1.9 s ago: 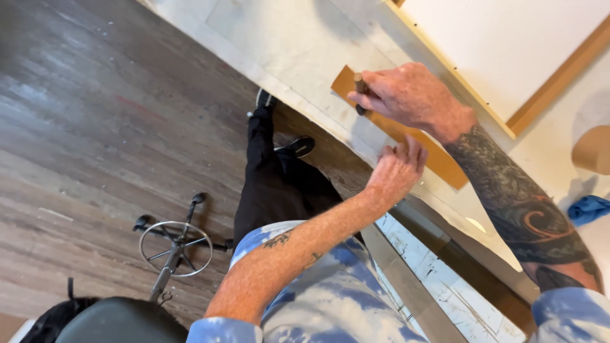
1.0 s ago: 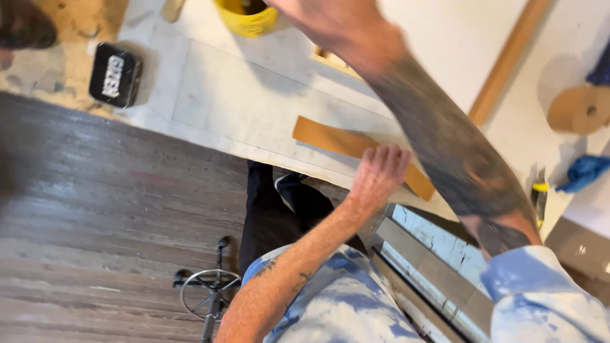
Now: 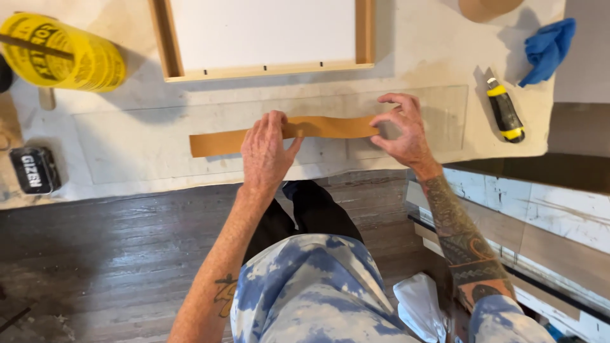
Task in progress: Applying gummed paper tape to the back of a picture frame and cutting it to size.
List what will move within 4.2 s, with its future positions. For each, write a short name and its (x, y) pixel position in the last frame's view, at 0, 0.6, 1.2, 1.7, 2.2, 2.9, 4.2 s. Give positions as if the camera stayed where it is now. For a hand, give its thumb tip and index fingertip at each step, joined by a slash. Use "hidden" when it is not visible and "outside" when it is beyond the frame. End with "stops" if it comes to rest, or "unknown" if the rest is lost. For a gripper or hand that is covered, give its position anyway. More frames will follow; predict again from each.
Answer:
brown gummed paper tape strip: (291, 129) (284, 129) (280, 68) (268, 67) stops
left hand: (302, 140)/(284, 124) (229, 151)/(212, 122) (168, 77)/(147, 54) (168, 70)/(145, 50) (162, 78)/(144, 54) (156, 83)/(144, 60) (160, 81)/(147, 60)
right hand: (371, 134)/(373, 123) (373, 118)/(376, 117) (383, 65)/(387, 61) (368, 59)/(370, 59) (370, 60)/(374, 57) (371, 66)/(376, 60) (370, 71)/(376, 59)

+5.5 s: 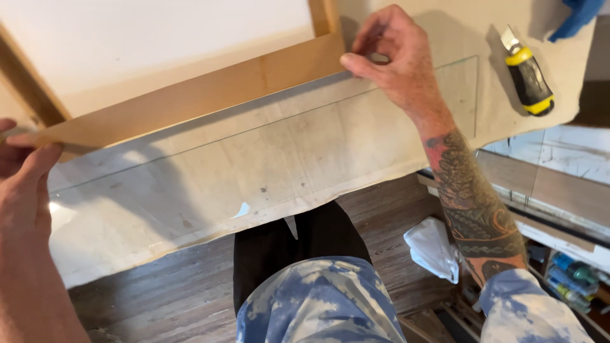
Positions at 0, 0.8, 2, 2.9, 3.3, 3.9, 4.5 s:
brown gummed paper tape strip: (195, 96) (213, 84) (195, 94) (190, 92) (170, 99) (185, 98) (192, 101)
left hand: (50, 145)/(13, 123) (33, 156)/outside (40, 153)/outside (52, 150)/(3, 145) (41, 159)/(7, 153) (166, 157)/(136, 132) (117, 171)/(74, 150)
right hand: (343, 58)/(362, 37) (381, 46)/(383, 34) (360, 56)/(376, 33) (354, 60)/(371, 42) (329, 60)/(347, 62) (195, 158)/(164, 139) (300, 132)/(286, 102)

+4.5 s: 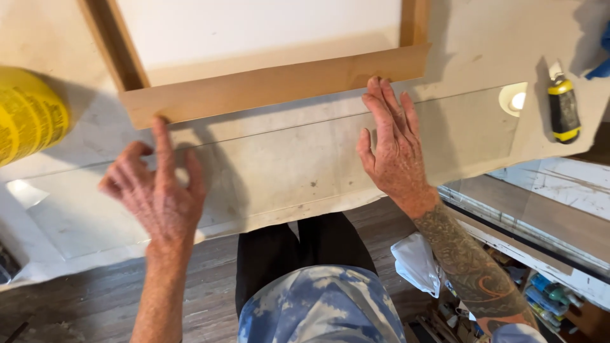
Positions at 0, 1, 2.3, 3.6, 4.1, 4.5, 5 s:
left hand: (183, 146)/(157, 117) (92, 88)/(64, 54) (59, 43)/(57, 18) (163, 157)/(147, 136) (151, 168)/(129, 125) (145, 173)/(126, 123) (126, 117)/(130, 113)
right hand: (370, 128)/(368, 98) outside outside (158, 178)/(110, 140) (262, 153)/(244, 107) (416, 114)/(466, 65) (429, 54)/(476, 9)

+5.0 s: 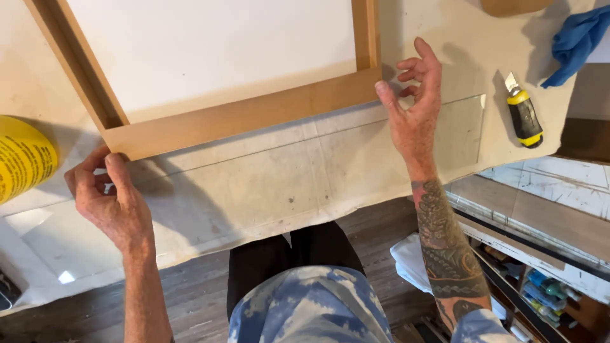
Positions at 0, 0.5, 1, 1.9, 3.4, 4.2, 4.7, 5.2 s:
brown gummed paper tape strip: (246, 115) (254, 108) (257, 107) (247, 108) (252, 110) (252, 110) (252, 106) (257, 104)
yellow and black utility knife: (523, 116) (523, 116) (523, 116) (523, 116) (523, 116) (486, 153) (205, 217) (107, 206)
left hand: (108, 156)/(112, 151) (106, 147)/(83, 139) (83, 127)/(57, 115) (27, 81)/(28, 61) (536, 170)/(509, 108) (105, 189)/(106, 176) (86, 137)/(90, 129) (92, 127)/(102, 123)
right hand: (381, 83)/(417, 44) (376, 78)/(407, 39) (376, 63)/(403, 31) outside (506, 302)/(465, 227) (488, 141)/(479, 129) (181, 206)/(223, 164) (88, 190)/(103, 165)

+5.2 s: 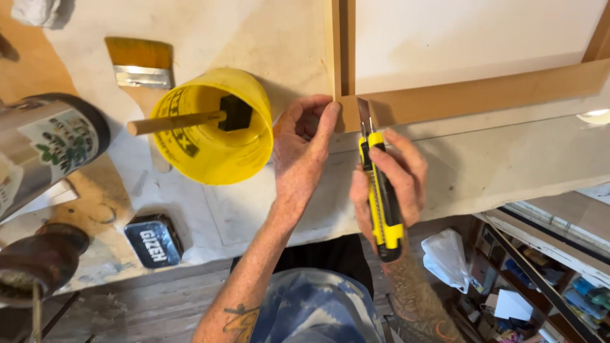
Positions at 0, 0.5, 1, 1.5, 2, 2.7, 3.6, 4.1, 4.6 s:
yellow and black utility knife: (381, 193) (354, 173) (352, 173) (350, 172) (351, 174) (353, 189) (351, 181) (353, 180) (357, 201)
right hand: (354, 174)/(376, 150) (333, 158)/(351, 132) (332, 160)/(346, 133) (331, 159)/(344, 133) (332, 159)/(343, 136) (334, 176)/(345, 156) (333, 165)/(344, 142) (334, 168)/(345, 144) (337, 188)/(347, 167)

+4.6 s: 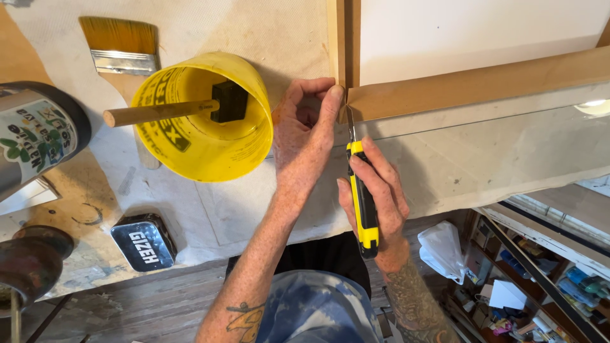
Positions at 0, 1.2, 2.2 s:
yellow and black utility knife: (363, 195) (358, 184) (364, 188)
right hand: (341, 183)/(352, 159) (337, 170)/(350, 145) (341, 177)/(352, 151)

